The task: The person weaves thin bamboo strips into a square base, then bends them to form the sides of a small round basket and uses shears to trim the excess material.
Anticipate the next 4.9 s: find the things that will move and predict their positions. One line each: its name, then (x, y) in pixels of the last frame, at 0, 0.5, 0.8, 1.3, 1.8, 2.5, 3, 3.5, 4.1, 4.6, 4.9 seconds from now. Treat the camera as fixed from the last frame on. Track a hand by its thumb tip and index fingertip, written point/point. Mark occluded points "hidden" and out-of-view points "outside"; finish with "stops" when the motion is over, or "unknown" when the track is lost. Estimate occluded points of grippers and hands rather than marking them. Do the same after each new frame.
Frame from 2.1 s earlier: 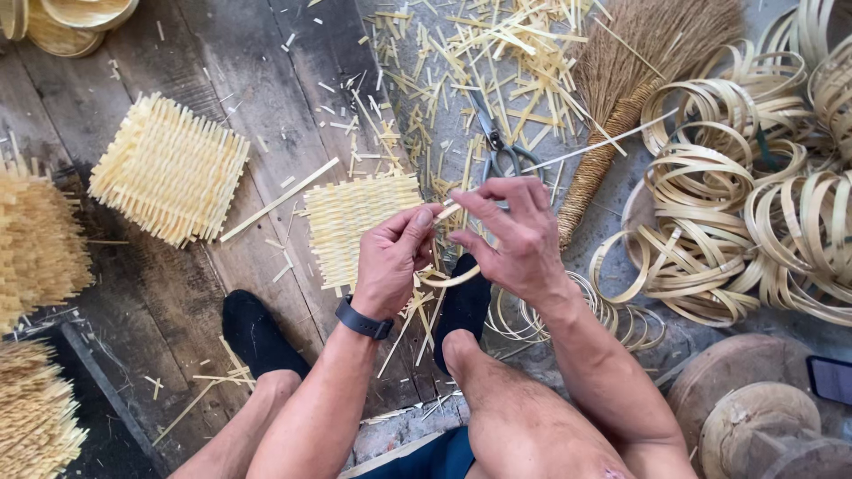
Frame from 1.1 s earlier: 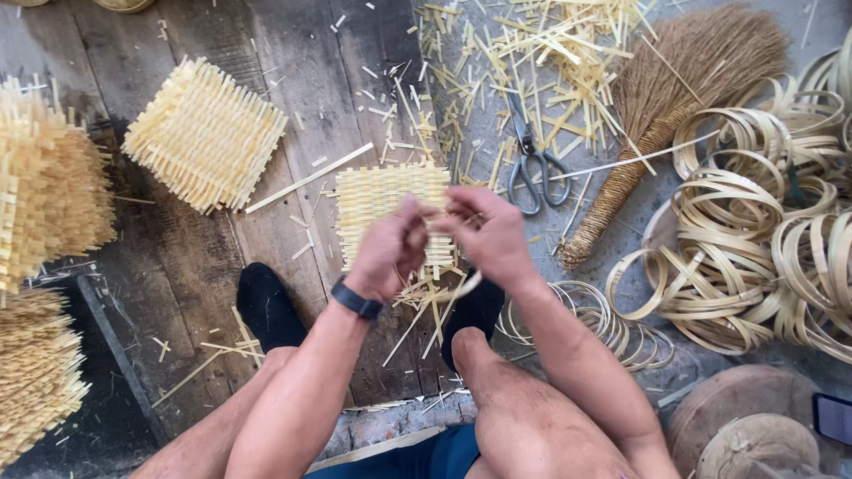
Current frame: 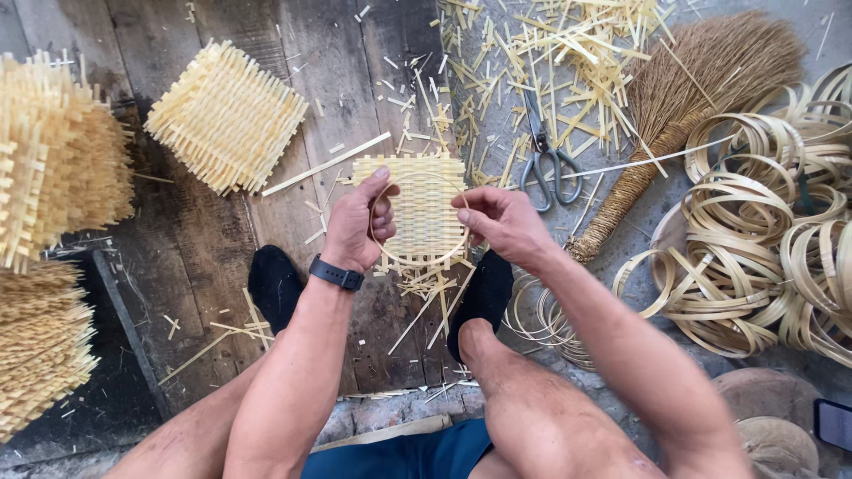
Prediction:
bamboo rim hoop: (419, 224) (414, 215) (414, 211) (414, 212) (416, 213) (419, 215) (428, 202) (428, 203) (422, 208) (430, 208) (412, 229)
woven bamboo mat: (413, 209) (413, 209) (413, 209) (413, 209) (413, 209) (419, 208) (430, 197) (428, 199) (422, 208) (430, 208) (409, 223)
left hand: (384, 175)/(388, 190) (379, 210)/(374, 198) (378, 211)/(370, 199) (381, 212)/(371, 204) (381, 215)/(372, 207) (400, 184)/(399, 173) (422, 165)/(421, 163) (418, 163)/(418, 165) (419, 163)/(417, 169) (426, 187)/(425, 162) (415, 255)/(420, 252)
right hand: (459, 208)/(453, 204) (448, 206)/(457, 200) (453, 201)/(457, 196) (451, 200)/(453, 196) (449, 203)/(456, 197) (429, 219)/(433, 240) (419, 235)/(415, 247) (419, 235)/(414, 244) (447, 179)/(456, 200) (561, 155)/(574, 164) (572, 215)/(584, 217)

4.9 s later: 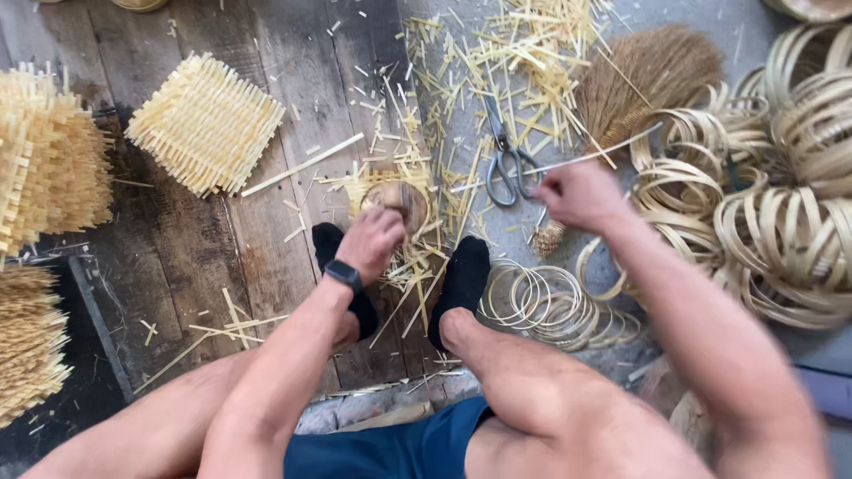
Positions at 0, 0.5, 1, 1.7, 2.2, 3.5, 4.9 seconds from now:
bamboo rim hoop: (394, 209) (404, 173) (402, 168) (411, 169) (411, 174) (410, 172) (401, 166)
woven bamboo mat: (391, 204) (402, 169) (401, 164) (411, 164) (410, 170) (410, 171) (401, 166)
metal shears: (502, 144) (512, 136) (503, 197) (469, 177) (471, 175) (488, 178) (461, 175)
round wooden mold with square knob: (395, 206) (405, 173) (404, 169) (412, 170) (410, 172) (411, 172) (401, 168)
left hand: (398, 234)/(402, 230) (412, 195)/(397, 152) (406, 193)/(400, 154) (423, 185)/(412, 149) (411, 189)/(407, 154) (404, 191)/(425, 172) (415, 190)/(420, 155)
right hand: (538, 190)/(549, 192) (510, 191)/(530, 167) (489, 212)/(511, 205) (485, 192)/(503, 177) (494, 179)/(505, 176) (498, 180)/(511, 172) (479, 182)/(496, 168)

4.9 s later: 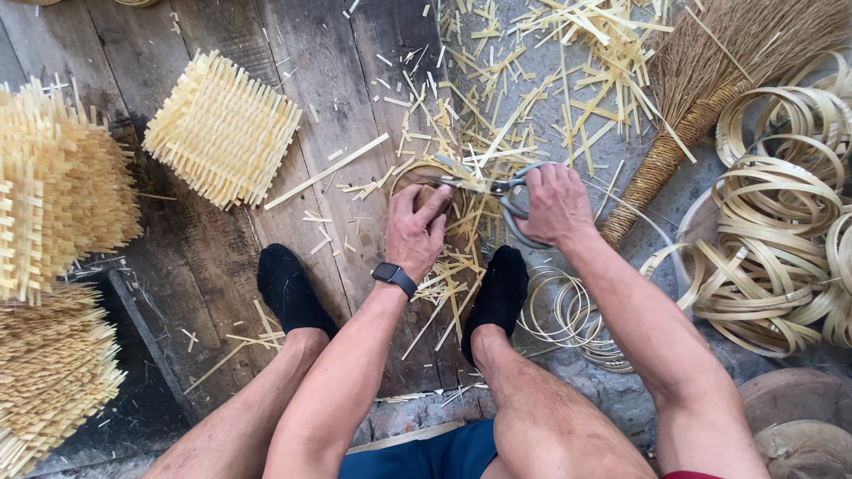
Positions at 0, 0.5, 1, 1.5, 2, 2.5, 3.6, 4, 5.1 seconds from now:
bamboo rim hoop: (426, 197) (433, 203) (440, 204) (444, 221) (438, 218) (436, 220) (310, 158) hidden hidden
woven bamboo mat: (426, 197) (433, 203) (440, 204) (444, 221) (438, 218) (436, 220) (310, 158) hidden hidden
metal shears: (499, 189) (490, 188) (551, 156) stops
round wooden mold with square knob: (426, 198) (434, 204) (439, 208) (445, 226) (438, 218) (442, 237) (467, 242) (442, 237) hidden
woven bamboo mat: (221, 129) (221, 129) (221, 129) (221, 129) (221, 129) (221, 129) (221, 129) (221, 129) (415, 220)
left hand: (442, 221)/(447, 187) (430, 225)/(449, 191) (420, 187)/(414, 166) (431, 191)/(431, 184) (414, 235)/(422, 232) (415, 236)/(412, 222) (244, 145)/(276, 141) (387, 200)/(397, 195) (389, 279)/(404, 246)
right hand: (519, 203)/(540, 187) (513, 206)/(535, 187) (540, 194)/(578, 171) (473, 208)/(476, 209) (469, 225)/(471, 227) (455, 230)/(456, 232) (482, 243)/(467, 250) (462, 246)/(446, 241) (475, 218)/(468, 211)

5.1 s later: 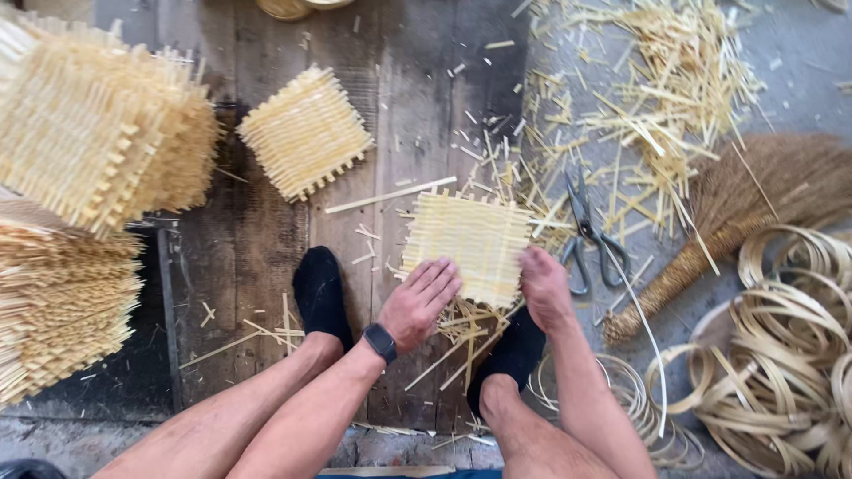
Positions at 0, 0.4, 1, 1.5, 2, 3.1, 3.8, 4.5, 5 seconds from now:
bamboo rim hoop: hidden hidden hidden hidden hidden (576, 329) (517, 333) (502, 291) (508, 273)
left hand: (430, 296)/(455, 268) (430, 253)/(405, 228) (430, 244)/(412, 222) (395, 228)/(385, 217) (383, 225)/(374, 215) (551, 281)/(558, 282) (499, 226)/(499, 279) (502, 242)/(496, 260) (489, 221)/(488, 242)
right hand: (519, 259)/(512, 252) (498, 257)/(501, 251) (534, 255)/(544, 245) (767, 293)/(769, 294) unknown

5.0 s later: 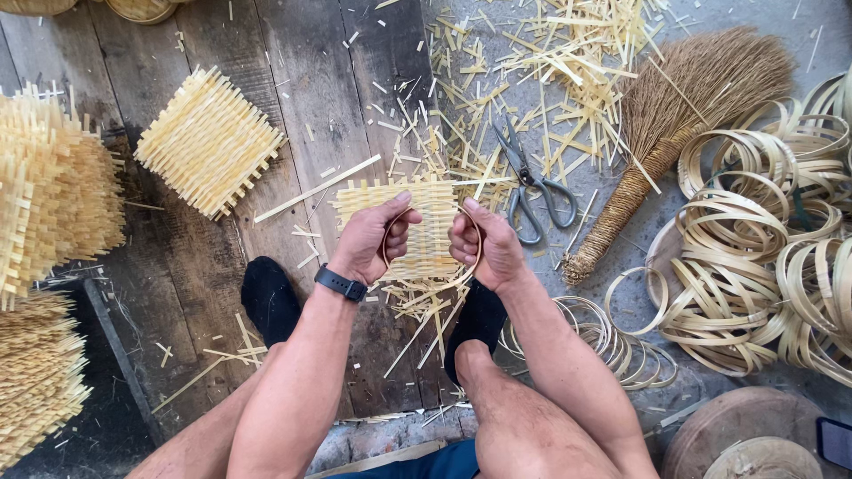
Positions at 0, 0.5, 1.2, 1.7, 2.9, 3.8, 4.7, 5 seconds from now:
woven bamboo mat: (399, 228) (399, 228) (399, 228) (399, 228) (399, 228) (419, 218) (410, 219) (389, 228)
bamboo rim hoop: (431, 246) (422, 247) (413, 242) (402, 231) (406, 234) (418, 224) (410, 219) (391, 230)
left hand: (402, 197)/(405, 219) (387, 197)/(389, 220) (371, 234)/(370, 230) (364, 226)/(357, 223) (374, 233)/(363, 227) (412, 184)/(413, 182) (413, 201)/(409, 179) (385, 252)/(397, 247)
right hand: (471, 201)/(461, 230) (460, 198)/(454, 229) (450, 226)/(459, 221) (436, 224)/(444, 216) (440, 224)/(449, 219) (400, 258)/(402, 270) (487, 170)/(503, 169) (592, 212)/(605, 205)

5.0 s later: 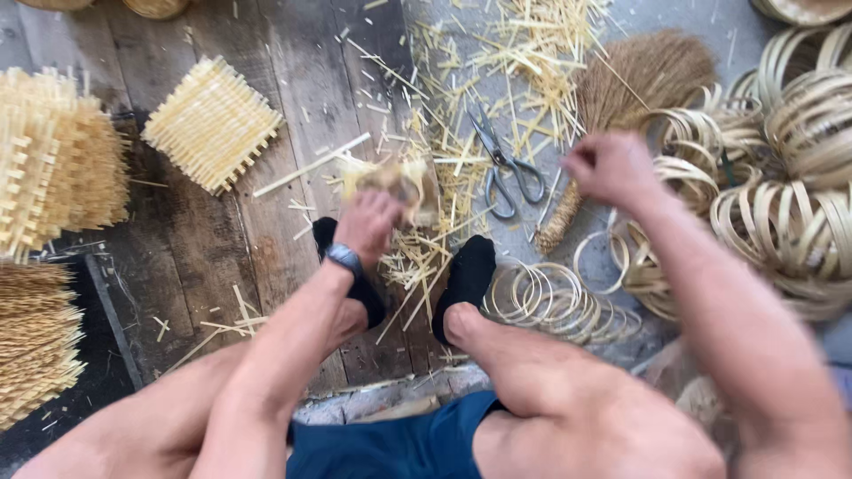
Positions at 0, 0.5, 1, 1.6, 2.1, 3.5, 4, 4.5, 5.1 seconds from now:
metal shears: (499, 158) (507, 162) (495, 204) (471, 183) (470, 179) (474, 180) (469, 177) stops
round wooden mold with square knob: (389, 193) (397, 185) (405, 179) (414, 177) (418, 179) (405, 178) stops
woven bamboo mat: (387, 190) (395, 182) (403, 174) (414, 173) (418, 175) (405, 178) stops
bamboo rim hoop: (389, 193) (396, 185) (404, 179) (414, 177) (418, 179) (405, 178) stops
left hand: (384, 214)/(395, 208) (406, 198)/(400, 163) (415, 200)/(399, 164) (422, 191)/(406, 159) (415, 199)/(417, 163) (421, 200)/(419, 160) (424, 195)/(424, 161) (419, 199)/(407, 167) (410, 203)/(415, 162)
right hand: (564, 164)/(574, 160) (513, 205)/(526, 189) (483, 225)/(505, 215) (482, 202)/(499, 188) (488, 192)/(504, 180) (487, 198)/(506, 182) (481, 193)/(499, 179) (481, 193)/(498, 180) (488, 188)/(500, 183)

